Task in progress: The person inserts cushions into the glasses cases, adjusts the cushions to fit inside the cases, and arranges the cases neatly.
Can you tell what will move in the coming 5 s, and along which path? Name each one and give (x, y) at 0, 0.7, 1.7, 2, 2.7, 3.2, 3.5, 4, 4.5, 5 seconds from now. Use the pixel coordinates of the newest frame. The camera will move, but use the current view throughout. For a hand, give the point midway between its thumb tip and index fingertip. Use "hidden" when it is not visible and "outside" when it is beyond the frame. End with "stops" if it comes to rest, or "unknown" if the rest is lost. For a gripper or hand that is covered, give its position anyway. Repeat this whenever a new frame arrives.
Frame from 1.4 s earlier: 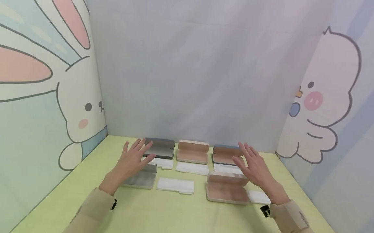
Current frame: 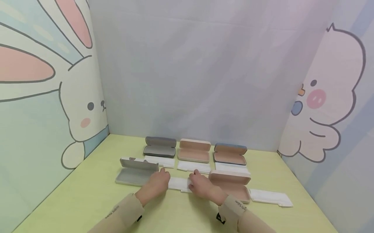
folded white cloth cushion: (178, 184) (179, 185) (174, 184) (174, 183) (160, 177) (142, 176) (138, 176) stops
left hand: (165, 184) (166, 182) (159, 178) (161, 179) (146, 176) (130, 175) (125, 175) (125, 175) (123, 176) (121, 175)
right hand: (191, 187) (191, 188) (187, 185) (187, 184) (172, 180) (155, 179) (150, 179) stops

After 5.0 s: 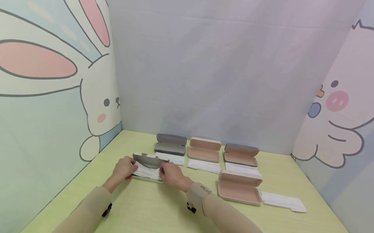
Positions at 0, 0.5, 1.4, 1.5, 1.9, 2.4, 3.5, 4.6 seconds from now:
left hand: (133, 170) (130, 171) (130, 170) (130, 170) (133, 158) (136, 157) (137, 159) (135, 163)
right hand: (160, 175) (162, 178) (165, 157) (163, 156) (164, 160) (162, 163) (161, 165) (158, 171)

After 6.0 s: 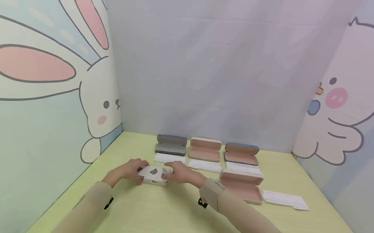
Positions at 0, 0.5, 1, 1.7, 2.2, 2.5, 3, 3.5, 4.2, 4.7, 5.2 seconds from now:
white glasses case with brown bear pattern: (154, 175) (137, 166) (130, 165) stops
folded white cloth cushion: (285, 199) (285, 199) (285, 199) (285, 199) (285, 199) (285, 199) (290, 199) (292, 201) (283, 199) (251, 192) (239, 188)
left hand: (143, 177) (125, 167) unknown
right hand: (163, 174) (188, 171) (236, 168) (292, 179) (300, 191) (299, 194) (300, 201) (302, 203) (295, 201) (268, 195) (254, 193)

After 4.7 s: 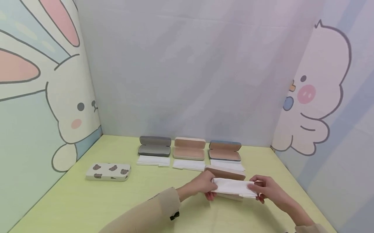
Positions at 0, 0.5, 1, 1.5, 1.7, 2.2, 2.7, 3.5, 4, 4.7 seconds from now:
folded white cloth cushion: (234, 188) (223, 185) (223, 186) stops
left hand: (216, 192) (204, 186) (205, 185) (204, 187) (202, 184) (207, 173) (210, 172) (210, 174) (211, 180) (210, 188)
right hand: (251, 189) (237, 189) (238, 190) (240, 192) (242, 191) (247, 172) (243, 175) (241, 178) (242, 180) (241, 185)

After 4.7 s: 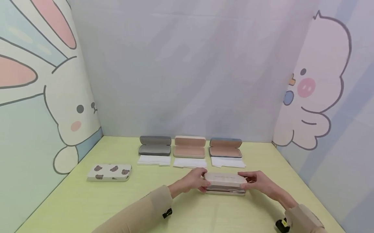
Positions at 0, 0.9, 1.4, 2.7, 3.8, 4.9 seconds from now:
beige glasses case with lettering: (226, 183) (225, 184) (225, 183) (190, 177) (122, 188) (89, 191)
left hand: (211, 186) (210, 187) (211, 188) (174, 181) (104, 189) (102, 171)
right hand: (242, 182) (241, 185) (242, 184) (202, 181) (136, 191) (130, 180)

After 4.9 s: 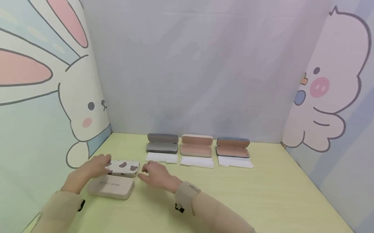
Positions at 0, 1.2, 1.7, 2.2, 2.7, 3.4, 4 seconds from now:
dark grey glasses case: (162, 143) (162, 143) (162, 143) (162, 143) (162, 143) (162, 143) (161, 151)
folded white cloth cushion: (161, 157) (164, 158) (165, 152) (161, 144) (162, 145) (162, 146) (161, 155)
left hand: (111, 167) (152, 159) (150, 150) (146, 144) (149, 144) (151, 149) (146, 159)
right hand: (138, 176) (176, 160) (176, 151) (172, 145) (174, 150) (172, 156) (175, 165)

